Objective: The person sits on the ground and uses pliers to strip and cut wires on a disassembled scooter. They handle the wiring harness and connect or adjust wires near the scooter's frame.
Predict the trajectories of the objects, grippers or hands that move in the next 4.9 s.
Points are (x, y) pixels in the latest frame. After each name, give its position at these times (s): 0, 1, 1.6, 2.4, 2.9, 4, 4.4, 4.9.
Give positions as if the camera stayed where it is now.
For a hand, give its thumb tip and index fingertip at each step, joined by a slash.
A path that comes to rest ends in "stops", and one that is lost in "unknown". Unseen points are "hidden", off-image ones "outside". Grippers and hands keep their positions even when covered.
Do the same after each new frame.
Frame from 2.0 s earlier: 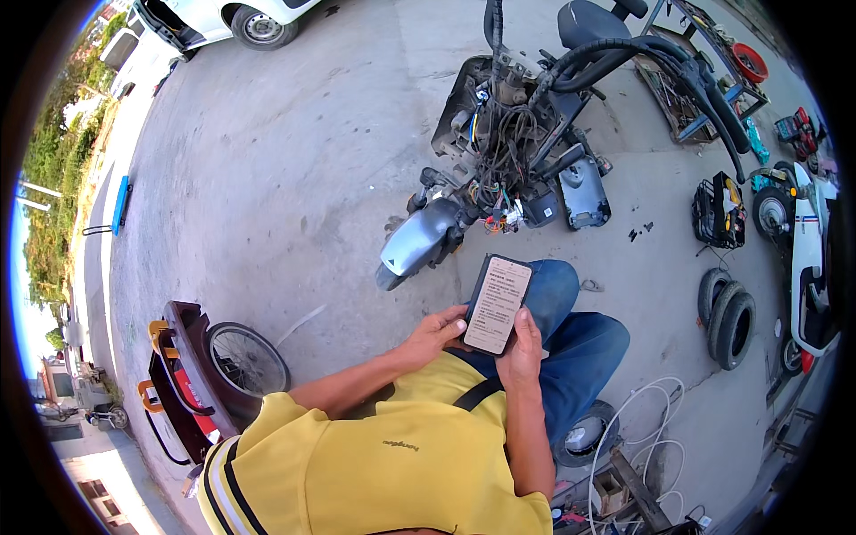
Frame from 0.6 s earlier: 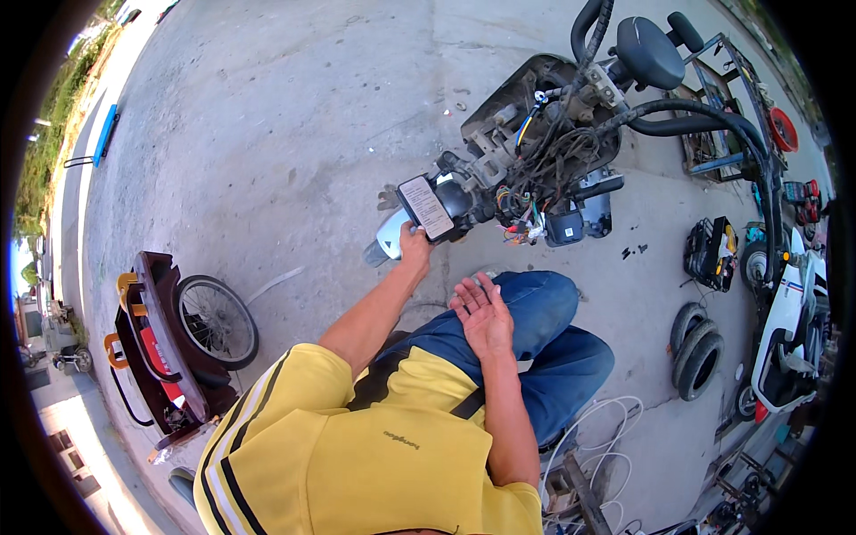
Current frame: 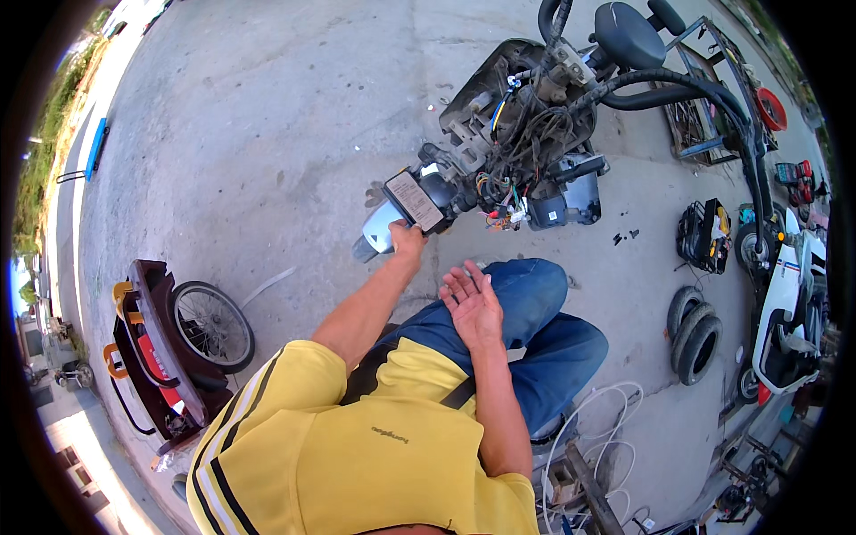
black smartphone: (415, 201) (411, 195) (431, 191) (434, 196) (419, 209) (407, 202) (408, 196) (400, 202)
left hand: (417, 227)/(403, 221) (399, 225)/(397, 209) (409, 214)/(413, 195) (412, 216)/(416, 197) (403, 218)/(405, 208) (419, 233)/(392, 191) (417, 223)/(390, 184) (416, 252)/(393, 216)
right hand: (489, 275)/(468, 264) (490, 275)/(468, 264) (492, 274)/(468, 264) (491, 272)/(469, 261) (493, 273)/(469, 261) (494, 272)/(470, 261) (495, 273)/(472, 262) (506, 284)/(488, 267)

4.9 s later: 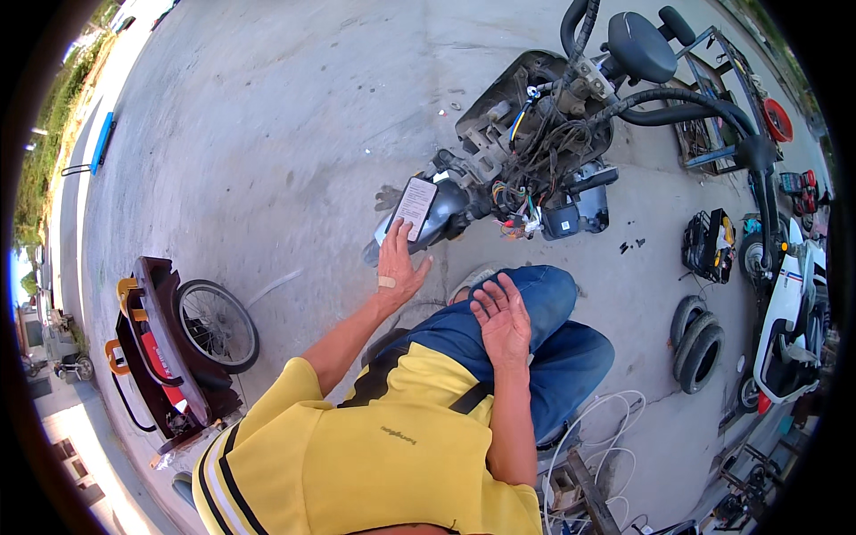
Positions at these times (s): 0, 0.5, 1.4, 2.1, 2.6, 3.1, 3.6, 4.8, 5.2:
black tool tray with yellow multimeter and tools: (720, 245) (720, 245) (720, 245) (720, 245) (720, 245) (717, 247) (718, 248) (712, 380) (699, 416)
orange-handled wire stripper pliers: hidden hidden hidden hidden (730, 255) (726, 258) (728, 257) (719, 411) (700, 451)
left hand: (430, 260)/(408, 224) (516, 340)/(545, 302) (543, 329)/(552, 300) (648, 350)/(655, 328) (683, 312)/(678, 293) (688, 305)/(682, 286) (691, 314)/(686, 294) (728, 329)/(703, 342) (719, 374)/(697, 378)
right hand: (521, 294)/(503, 276) (576, 369)/(605, 363) (576, 369)/(575, 369) (582, 376)/(582, 372) (660, 355)/(653, 361) (702, 283)/(698, 284) (699, 277)/(697, 277) (688, 438)/(678, 429) (666, 469)/(660, 462)

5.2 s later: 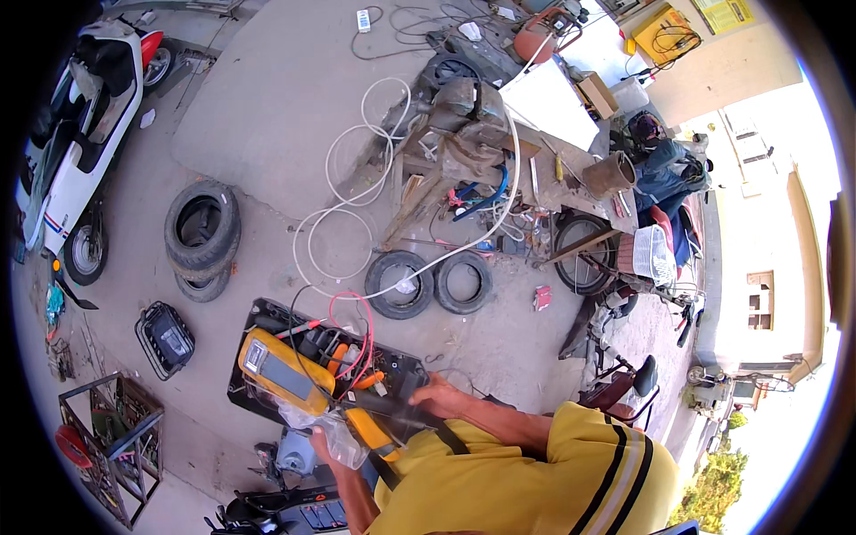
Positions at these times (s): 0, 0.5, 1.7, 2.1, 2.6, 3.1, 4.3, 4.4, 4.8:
black tool tray with yellow multimeter and tools: (326, 374) (406, 358) (496, 324) (431, 301) (408, 288) stops
black charger with cables and pink strip: hidden hidden (512, 246) (512, 246) hidden hidden (504, 271) (508, 267) (511, 302)
orange-handled wire stripper pliers: (354, 370) (446, 355) (516, 326) (443, 298) (423, 286) stops
left hand: (315, 431)/(324, 413) (395, 426)/(361, 409) (482, 350)/(470, 344) (419, 326)/(413, 321) (405, 341)/(397, 333) (455, 368)/(448, 358) (430, 357)/(424, 349) stops
right hand: (413, 402)/(398, 377) (479, 394)/(462, 375) (528, 366)/(523, 360) (460, 327)/(456, 319) (453, 298)/(455, 296) (435, 250)/(436, 236) (510, 275)/(508, 273) (524, 276)/(519, 275) (589, 298)/(583, 295)

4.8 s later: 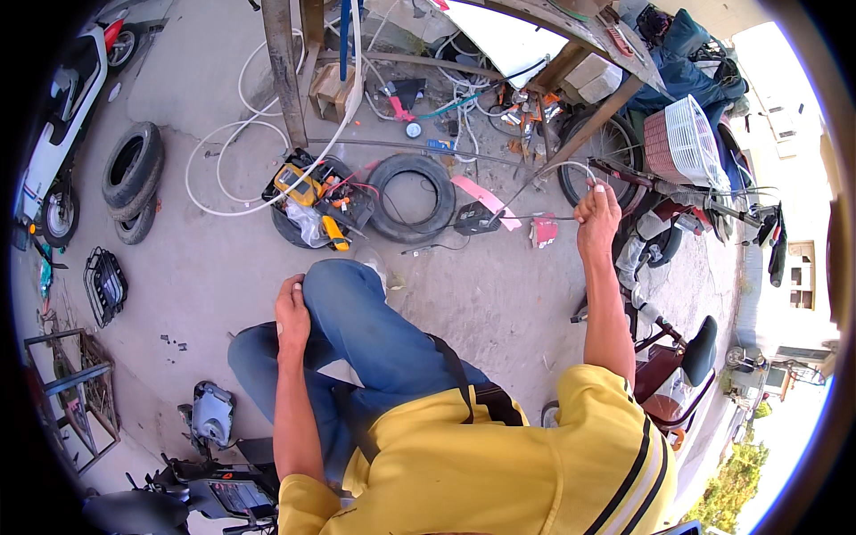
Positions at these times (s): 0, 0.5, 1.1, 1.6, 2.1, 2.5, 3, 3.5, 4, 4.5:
black charger with cables and pink strip: (476, 218) (467, 303) (441, 308) (433, 300) (432, 294) (427, 292) (415, 288) stops
left hand: (300, 285)/(299, 273) (478, 316)/(480, 284) (453, 338)/(445, 335) (438, 330)/(438, 327) (446, 349)/(451, 343) (464, 355)/(469, 351) (469, 345)/(470, 341) (469, 345)/(466, 342) (464, 340)/(462, 339) (463, 341)/(462, 338)
right hand: (598, 185)/(586, 182) (499, 297)/(491, 296) (470, 340)/(461, 329) (450, 325)/(441, 314) (447, 279)/(441, 271) (415, 242)/(422, 228) (412, 217)/(417, 215) (359, 202)/(359, 197) (345, 203)/(351, 200) (350, 185)/(355, 187)

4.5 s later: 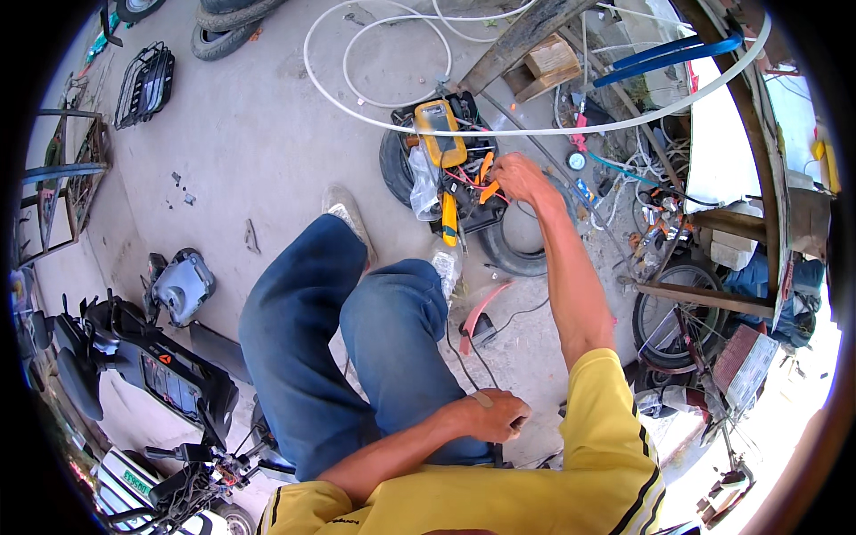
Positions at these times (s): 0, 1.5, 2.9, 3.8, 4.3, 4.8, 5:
black charger with cables and pink strip: (477, 329) (535, 369) (509, 364) (505, 366) (539, 370) (537, 377) (546, 378)
orange-handled wire stripper pliers: (487, 181) (548, 370) (546, 440) (539, 408) (519, 418) (521, 417) (528, 413)
left hand: (513, 433)/(511, 427) (512, 384)/(507, 385) (513, 380)/(513, 378) (511, 386)/(499, 385) (513, 397)/(507, 387) (515, 409)/(506, 402) (518, 406)/(510, 394)
right hand: (496, 176)/(498, 180) (533, 358)/(523, 350) (515, 423)/(514, 417) (523, 403)/(510, 390) (507, 412)/(487, 399) (510, 410)/(492, 398) (513, 408)/(497, 395)

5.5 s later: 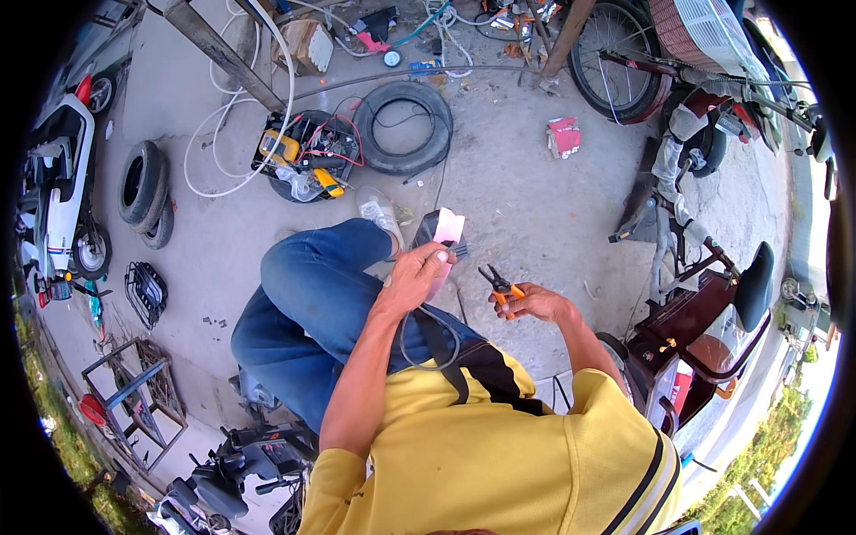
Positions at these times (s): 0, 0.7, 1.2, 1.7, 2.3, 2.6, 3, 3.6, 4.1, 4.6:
black charger with cables and pink strip: (437, 233) (482, 252) (482, 171) (458, 229) (450, 208) (443, 208) (425, 259) (409, 238) (424, 224) (415, 229)
orange-handled wire stripper pliers: (503, 289) (539, 184) (517, 170) (511, 214) (455, 268) (504, 226) (466, 203) (458, 212) (476, 213) (457, 235)
left hand: (443, 255)/(450, 262) (457, 307)/(461, 306) (448, 248)/(447, 206) (457, 252)/(451, 245) (436, 272)/(430, 269) (428, 280)/(425, 274) (407, 297)/(405, 294) (311, 266)/(300, 246) (423, 246)/(417, 235) (418, 241)/(412, 241)
right hand: (498, 299)/(492, 296) (537, 177)/(529, 173) (503, 193)/(503, 184) (496, 231)/(492, 217) (453, 278)/(443, 275) (478, 240)/(481, 230) (452, 223)/(458, 223) (438, 236)/(440, 228) (465, 227)/(457, 219) (463, 253)/(464, 212)

